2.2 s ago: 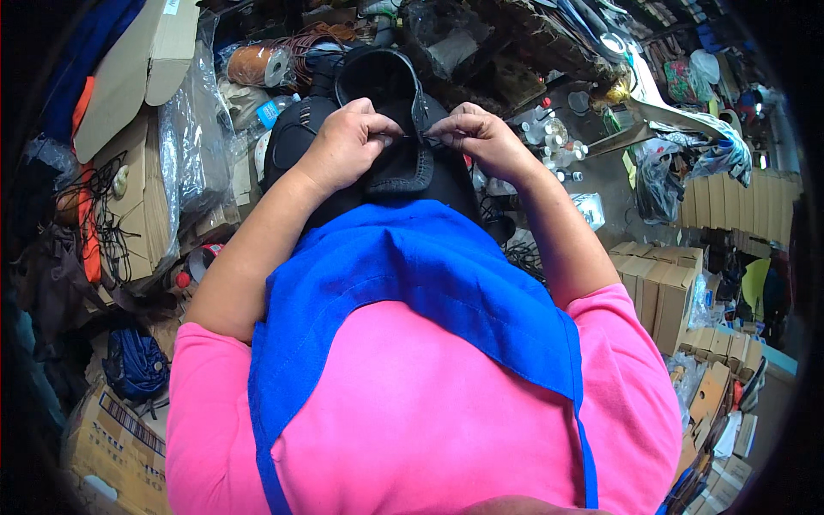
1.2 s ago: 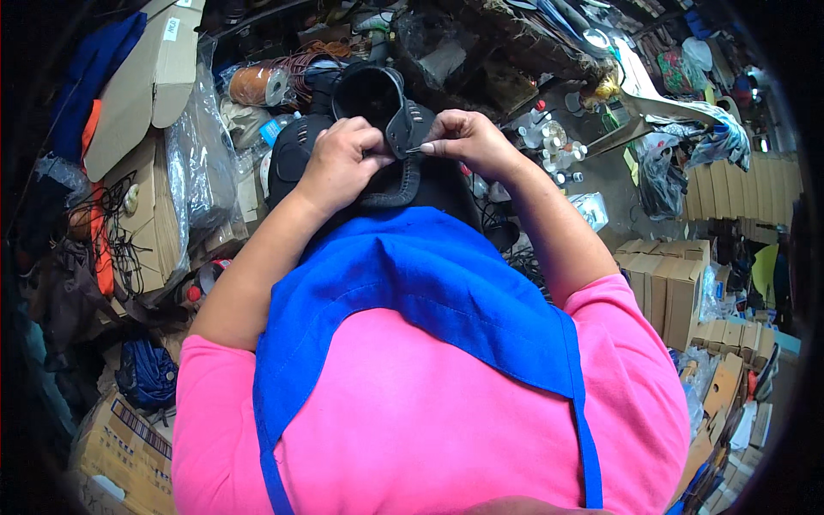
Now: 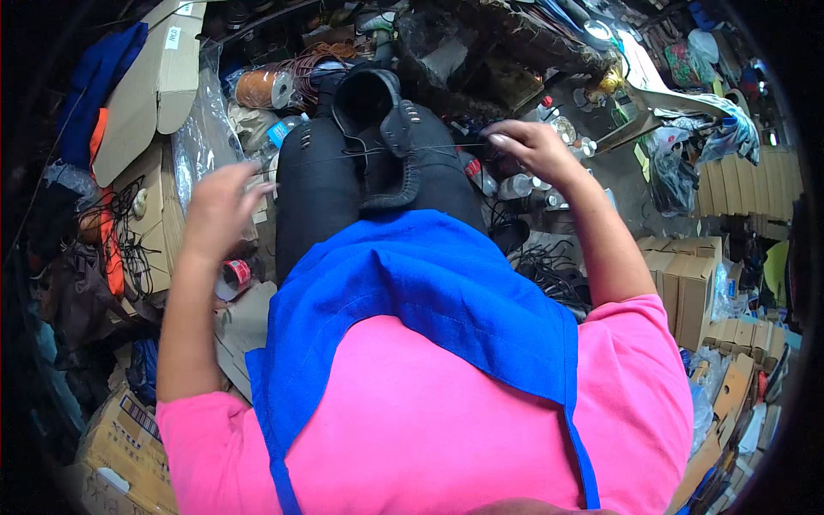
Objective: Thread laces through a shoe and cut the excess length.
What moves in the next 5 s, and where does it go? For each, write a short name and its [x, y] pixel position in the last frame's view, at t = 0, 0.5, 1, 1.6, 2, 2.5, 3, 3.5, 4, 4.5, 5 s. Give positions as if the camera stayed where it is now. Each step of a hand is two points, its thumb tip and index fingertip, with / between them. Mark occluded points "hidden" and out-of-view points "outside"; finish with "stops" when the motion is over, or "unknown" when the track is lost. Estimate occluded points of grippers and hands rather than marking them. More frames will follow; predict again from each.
black leather shoe: [379, 139] [379, 139] [379, 139] [437, 58] [416, 52] [227, 41] [249, 147] [298, 197] [305, 175] [305, 183] [298, 184]
black shoelace: [381, 152] [368, 162] [396, 156] [451, 106] [407, 115] [347, 61] [403, 105] [314, 178] [316, 116] [301, 129] [298, 142]
left hand: [265, 183]/[251, 171] [125, 229]/[125, 225] [329, 121]/[392, 101] [387, 73]/[387, 46] [373, 85]/[387, 19] [191, 52]/[178, 29] [218, 133]/[216, 119] [275, 168]/[278, 165] [283, 148]/[285, 147] stops
right hand: [496, 137]/[492, 134] [556, 158]/[558, 162] [544, 162]/[551, 157] [474, 137]/[483, 102] [415, 93]/[418, 69] [515, 147]/[501, 147] [665, 171]/[662, 169] [690, 24]/[669, 6] [402, 75]/[386, 59] [328, 139]/[311, 126] [317, 146]/[313, 142]

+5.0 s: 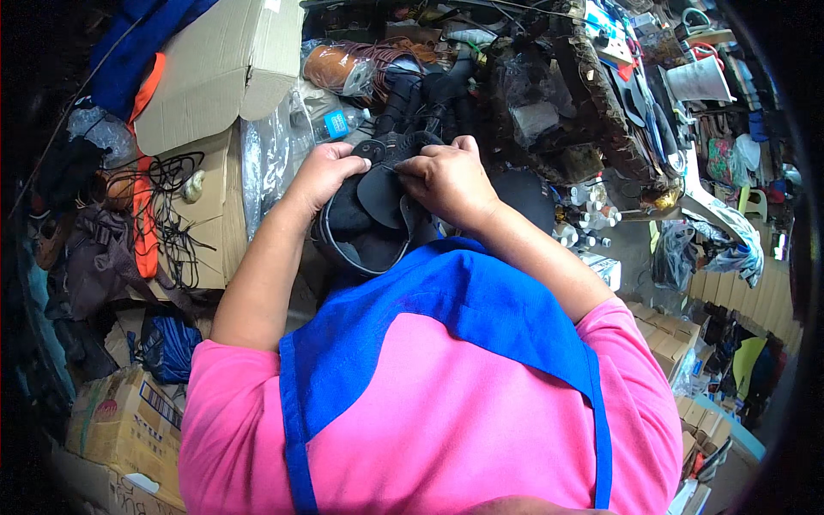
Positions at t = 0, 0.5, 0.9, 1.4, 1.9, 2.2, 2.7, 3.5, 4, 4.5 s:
black leather shoe: [373, 206] [374, 206] [377, 206] [380, 202] [383, 199] [383, 199] [390, 201] [419, 180] [421, 175] [417, 173]
black shoelace: [390, 169] [394, 169] [394, 165] [392, 169] [402, 169] [403, 168] [406, 162] [434, 178] [436, 173] [429, 174]
left hand: [366, 164]/[369, 166] [368, 163]/[372, 163] [369, 170]/[379, 165] [383, 176]/[388, 162] [386, 172]/[392, 163] [388, 175]/[388, 165] [376, 171]/[374, 157] [385, 191]/[397, 160] [388, 189]/[405, 164] [381, 174]/[396, 150]
right hand: [410, 181]/[404, 173] [410, 183]/[407, 177] [412, 178]/[402, 165] [418, 185]/[396, 175] [426, 176]/[416, 178] [423, 176]/[414, 178] [419, 171]/[418, 153] [426, 173]/[417, 161] [427, 170]/[421, 158] [432, 170]/[431, 157]

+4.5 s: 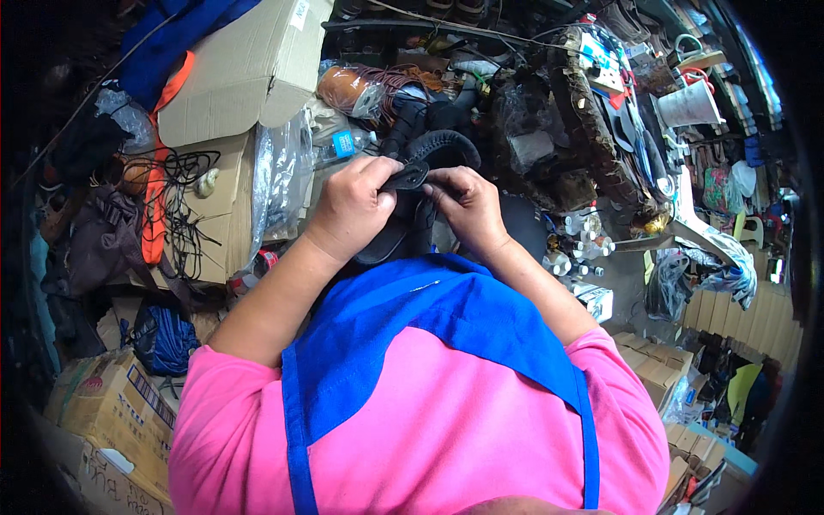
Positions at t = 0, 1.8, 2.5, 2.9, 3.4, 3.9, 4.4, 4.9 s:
black leather shoe: [415, 191] [370, 187] [348, 175] [344, 189] [344, 195] [365, 188] [412, 202] [378, 113]
black shoelace: [426, 193] [415, 192] [435, 210] [383, 222] [434, 214] [395, 213] [438, 162] [450, 181]
left hand: [382, 189]/[397, 168] [394, 176]/[385, 158] [373, 178]/[360, 171] [363, 200]/[361, 188] [378, 169]/[351, 181] [382, 200]/[373, 184] [425, 190]/[425, 186] [400, 96]/[396, 100]
right hand: [429, 190]/[429, 178] [429, 193]/[423, 184] [530, 246]/[529, 241] [543, 146]/[511, 150] [520, 232]/[536, 239] [575, 261]/[587, 249] [462, 165]/[463, 149] [542, 186]/[532, 190]

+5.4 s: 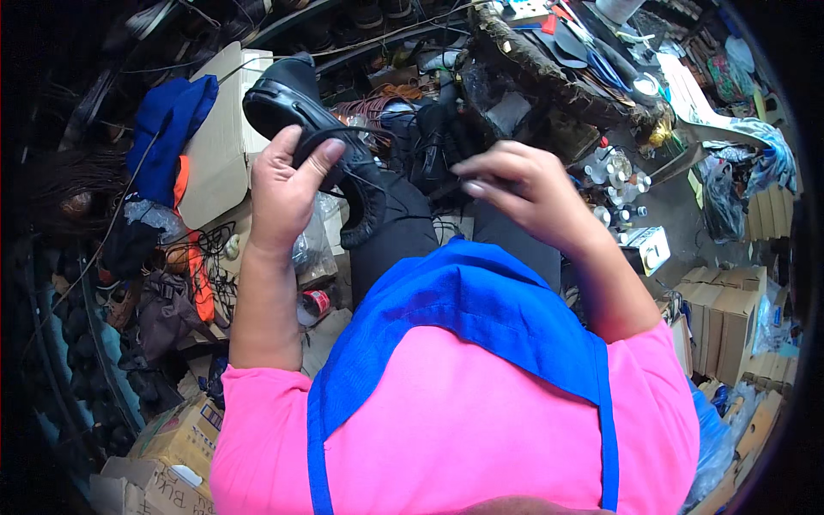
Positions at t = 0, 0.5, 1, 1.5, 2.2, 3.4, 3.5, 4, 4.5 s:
black leather shoe: [328, 148] [340, 210] [354, 203] [359, 205] [355, 207] [371, 206] stops
black shoelace: [381, 152] [412, 185] [453, 194] [399, 207] [390, 215] [405, 210] [405, 210] [403, 208] [402, 203]
left hand: [337, 143]/[336, 137] [363, 208]/[352, 198] [364, 214]/[344, 189] [367, 216]/[355, 214] [368, 219]/[362, 212] [380, 216]/[395, 202] stops
right hand: [475, 196]/[467, 175] [504, 112]/[500, 110] [645, 147]/[641, 141] [431, 211]/[419, 197] [411, 215]/[398, 208] [418, 212]/[415, 213] [418, 211]/[416, 213] [416, 216]/[411, 215] [412, 213]/[410, 210]

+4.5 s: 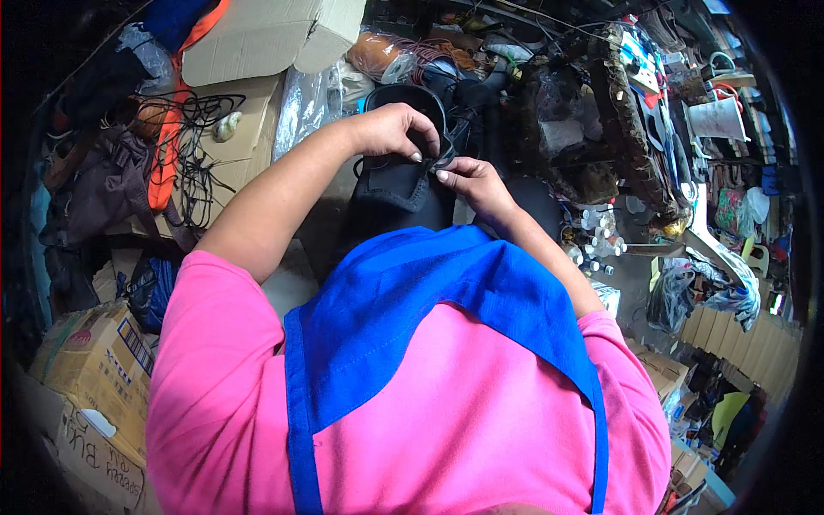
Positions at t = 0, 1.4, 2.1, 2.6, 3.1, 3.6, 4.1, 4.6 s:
black leather shoe: [402, 148] [400, 148] [399, 152] [402, 151] [402, 145] [384, 141] [385, 142] [388, 148]
black shoelace: [435, 162] [369, 126] [406, 154] [423, 155] [433, 162] [465, 152] [440, 155] [443, 162]
left hand: [415, 161]/[433, 153] [322, 126]/[325, 125] [385, 130]/[399, 118] [404, 153]/[414, 147] [418, 161]/[416, 150] [413, 148]/[397, 140] [401, 155]/[399, 147] [397, 165]/[401, 155]
right hand: [440, 177]/[436, 173] [414, 176]/[427, 117] [421, 164]/[426, 130] [448, 158]/[446, 138] [444, 161]/[439, 140] [530, 164]/[528, 166] [648, 157]/[631, 154] [490, 168]/[483, 154]

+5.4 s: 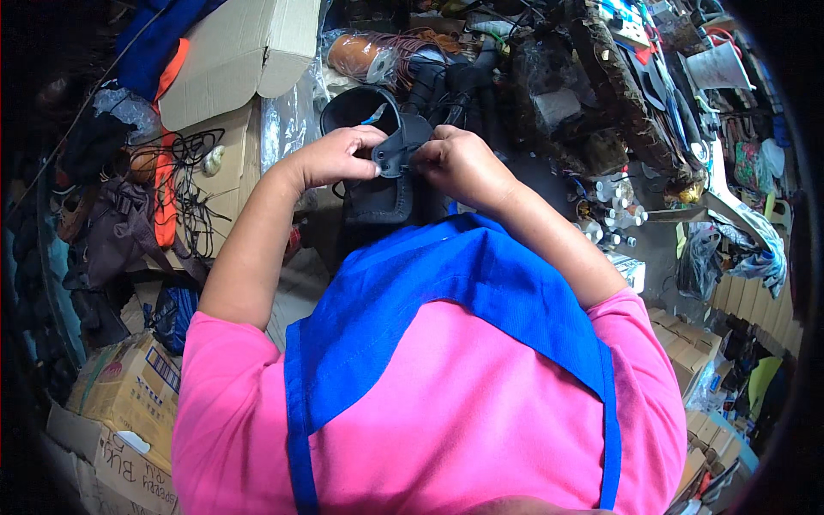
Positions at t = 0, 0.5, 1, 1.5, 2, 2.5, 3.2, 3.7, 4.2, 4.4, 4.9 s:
black leather shoe: [375, 152] [382, 151] [390, 154] [389, 154] [387, 153] [382, 149] [389, 152] [394, 151] [394, 150] [380, 151] [382, 147]
black shoelace: [406, 164] [421, 170] [431, 166] [429, 162] [426, 160] [404, 164] [378, 151] [408, 144] [330, 150] [270, 179] [427, 182]
left hand: [382, 174]/[392, 159] [405, 169]/[406, 148] [405, 165]/[415, 154] [407, 164]/[415, 152] [405, 163]/[412, 152] [400, 168]/[394, 158] [379, 133]/[382, 134] [413, 129]/[415, 118] [233, 121]/[222, 102] [53, 221]/[36, 212] [415, 154]/[397, 129]
right hand: [427, 170]/[419, 162] [427, 174]/[426, 168] [440, 166]/[434, 165] [435, 166]/[435, 164] [434, 161]/[438, 160] [415, 186]/[410, 119] [409, 177]/[395, 125] [410, 172]/[404, 123] [411, 169]/[405, 121] [405, 171]/[400, 119] [443, 200]/[441, 175]

